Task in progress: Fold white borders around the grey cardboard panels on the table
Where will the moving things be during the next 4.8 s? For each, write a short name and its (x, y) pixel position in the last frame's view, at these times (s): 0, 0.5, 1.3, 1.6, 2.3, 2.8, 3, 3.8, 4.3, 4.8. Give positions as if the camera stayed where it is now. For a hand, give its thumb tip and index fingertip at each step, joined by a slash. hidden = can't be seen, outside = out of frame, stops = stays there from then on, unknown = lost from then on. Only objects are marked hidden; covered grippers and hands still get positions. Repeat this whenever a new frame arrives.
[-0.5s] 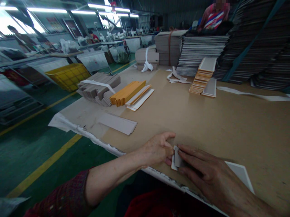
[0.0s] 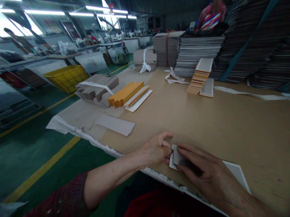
grey panel with white border: (206, 169) (225, 148) (200, 153) (204, 162) (207, 166) (210, 171) (210, 172) (212, 171) (215, 171) (217, 172)
left hand: (176, 153)/(175, 137) (217, 137)/(221, 117) (181, 123)/(220, 139) (185, 127)/(228, 152) (188, 131)/(228, 156) (189, 133)/(227, 165) (189, 132)/(238, 170) (189, 133)/(233, 171) (192, 136)/(241, 181) (193, 137)/(243, 183)
right hand: (183, 161)/(176, 151) (210, 120)/(214, 104) (248, 101)/(233, 107) (238, 118)/(226, 118) (234, 122)/(232, 126) (251, 130)/(246, 141) (247, 125)/(244, 134) (263, 137)/(255, 152) (255, 134)/(247, 148) (258, 131)/(251, 144)

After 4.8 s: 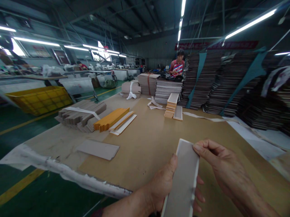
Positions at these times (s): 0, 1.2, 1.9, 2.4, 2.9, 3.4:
grey panel with white border: (183, 180) (182, 180) (188, 176) (191, 166) (184, 148) (184, 138)
left hand: (168, 154)/(201, 186) (183, 163)/(199, 184) (191, 173)/(198, 184) (188, 177)/(186, 184) (169, 147)/(167, 151) (171, 141)/(171, 140)
right hand: (194, 143)/(196, 153) (207, 133)/(207, 142) (192, 144)/(193, 149) (203, 141)/(203, 148) (208, 141)/(210, 150) (205, 139)/(199, 141)

